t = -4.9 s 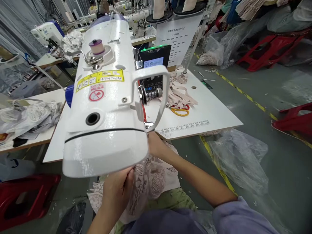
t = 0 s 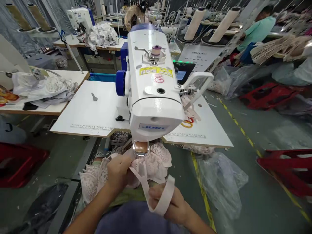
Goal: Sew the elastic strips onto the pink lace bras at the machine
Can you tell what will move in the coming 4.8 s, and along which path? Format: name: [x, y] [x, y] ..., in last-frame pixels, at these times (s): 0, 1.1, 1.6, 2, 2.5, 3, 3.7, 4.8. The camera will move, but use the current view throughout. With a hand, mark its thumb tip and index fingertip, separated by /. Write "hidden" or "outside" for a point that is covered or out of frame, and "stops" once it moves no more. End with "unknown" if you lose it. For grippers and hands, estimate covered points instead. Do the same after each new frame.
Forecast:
pink lace bra: [139, 173] [146, 188] [146, 176] [145, 185] [144, 187] [145, 187] [149, 190] [146, 187]
pink elastic strip: [161, 200] [170, 169] [146, 162] [145, 174] [144, 172] [144, 171] [141, 175] [140, 171]
left hand: [133, 161]/[129, 169] [126, 178]/[129, 184] [129, 159]/[130, 156] [144, 176]/[147, 169] [143, 173]/[144, 177] [142, 171]/[142, 177] [138, 176]/[142, 178] [139, 172]/[140, 173]

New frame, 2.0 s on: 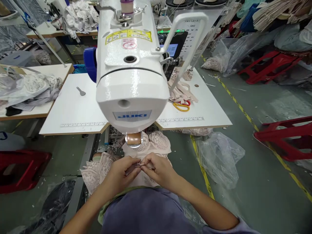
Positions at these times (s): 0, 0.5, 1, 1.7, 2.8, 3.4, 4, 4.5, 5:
pink lace bra: [141, 177] [140, 179] [141, 179] [145, 182] [142, 180] [140, 179] [145, 174] stops
pink elastic strip: [140, 166] [140, 164] [140, 163] [135, 169] [135, 164] [135, 163] [142, 158] [142, 160] [141, 157]
left hand: [139, 168]/[143, 161] [138, 165]/[140, 169] [137, 164]/[138, 169] [132, 170]/[137, 171] [134, 165]/[135, 166] [132, 160]/[137, 158] [138, 162]/[141, 162] [138, 161]/[141, 160] [138, 158]/[137, 163]
right hand: [143, 166]/[145, 165] [142, 167]/[141, 164] [142, 165]/[141, 167] [137, 180]/[136, 182] [137, 171]/[135, 176] [137, 166]/[133, 169] [144, 157]/[142, 162] [145, 162]/[142, 165] [143, 156]/[141, 159]

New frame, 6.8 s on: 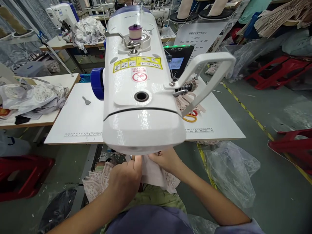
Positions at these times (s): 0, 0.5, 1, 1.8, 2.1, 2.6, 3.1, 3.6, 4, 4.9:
pink lace bra: [154, 173] [153, 170] [156, 169] [151, 168] [153, 181] [114, 205] [127, 191] [133, 192] [135, 191] [153, 188]
pink elastic strip: hidden hidden hidden hidden [141, 158] [113, 170] [127, 174] [128, 174] [130, 173] [132, 167]
red and yellow scissors: [190, 116] [190, 116] [190, 116] [190, 116] [190, 116] [190, 116] [190, 116] [190, 116] [190, 116] [184, 119]
left hand: [134, 164]/[138, 153] [134, 162]/[139, 158] [137, 162]/[141, 154] [132, 164]/[132, 157] [137, 170]/[137, 170] [103, 181]/[109, 185] [123, 173]/[128, 174] [124, 177]/[128, 181] [128, 174]/[131, 179] [137, 172]/[137, 177]
right hand: [148, 149]/[141, 146] [147, 145]/[139, 144] [148, 147]/[140, 140] [150, 149]/[147, 139] [151, 169]/[154, 173] [113, 175]/[111, 167] [129, 183]/[129, 183] [129, 176]/[128, 168] [132, 174]/[131, 168] [189, 122]/[186, 115]

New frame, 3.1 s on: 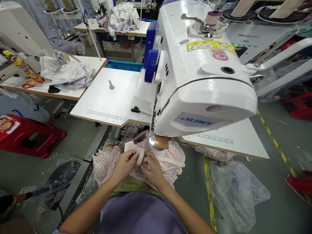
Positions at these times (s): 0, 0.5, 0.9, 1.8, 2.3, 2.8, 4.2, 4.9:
pink lace bra: [139, 169] [145, 171] [148, 170] [164, 173] [164, 174] [159, 174] [148, 170] [161, 173]
pink elastic strip: [140, 155] [143, 155] [145, 154] [148, 150] [150, 151] [146, 157] [144, 152] [147, 148]
red and yellow scissors: [218, 121] [218, 121] [218, 121] [206, 120] [200, 135] [184, 184] [161, 171] [196, 137]
left hand: [138, 154]/[141, 156] [141, 156]/[142, 161] [145, 154]/[146, 159] [153, 154]/[151, 161] [154, 152]/[153, 160] [146, 150]/[148, 158] [145, 151]/[146, 158] [144, 149]/[147, 149]
right hand: [141, 163]/[141, 164] [143, 157]/[143, 150] [146, 156]/[146, 151] [211, 125]/[210, 118] [202, 136]/[200, 129] [186, 193]/[184, 177] [159, 176]/[157, 163] [195, 139]/[195, 134]

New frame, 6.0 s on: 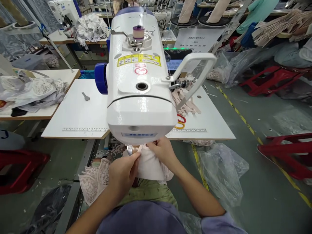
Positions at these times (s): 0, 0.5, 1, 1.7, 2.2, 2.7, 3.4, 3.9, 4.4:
pink lace bra: [150, 166] [148, 160] [148, 160] [150, 155] [153, 154] [150, 166] [133, 230] outside outside
pink elastic strip: [140, 150] hidden hidden hidden [139, 145] [144, 143] [151, 223] outside outside
left hand: [136, 160]/[138, 153] [134, 154]/[137, 150] [133, 155]/[134, 151] [136, 156]/[137, 152] [139, 158]/[142, 154] [130, 160]/[133, 156] [135, 206]/[135, 203] outside outside
right hand: [146, 139]/[148, 140] [143, 133]/[147, 136] unknown

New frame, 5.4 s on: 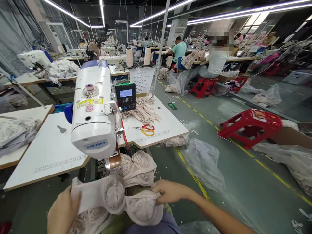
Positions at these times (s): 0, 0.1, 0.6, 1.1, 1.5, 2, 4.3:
pink lace bra: [124, 198] [129, 202] [139, 192] [121, 205] [119, 215] [128, 195] [119, 184]
left hand: [88, 190]/[85, 188] [110, 188]/[105, 178] [135, 187]/[135, 193] [120, 182]/[117, 196] [123, 189]/[115, 203] [122, 188]/[122, 182] [114, 167]/[119, 168]
right hand: [156, 203]/[157, 203] [147, 207]/[149, 205] [134, 118]/[135, 115] unknown

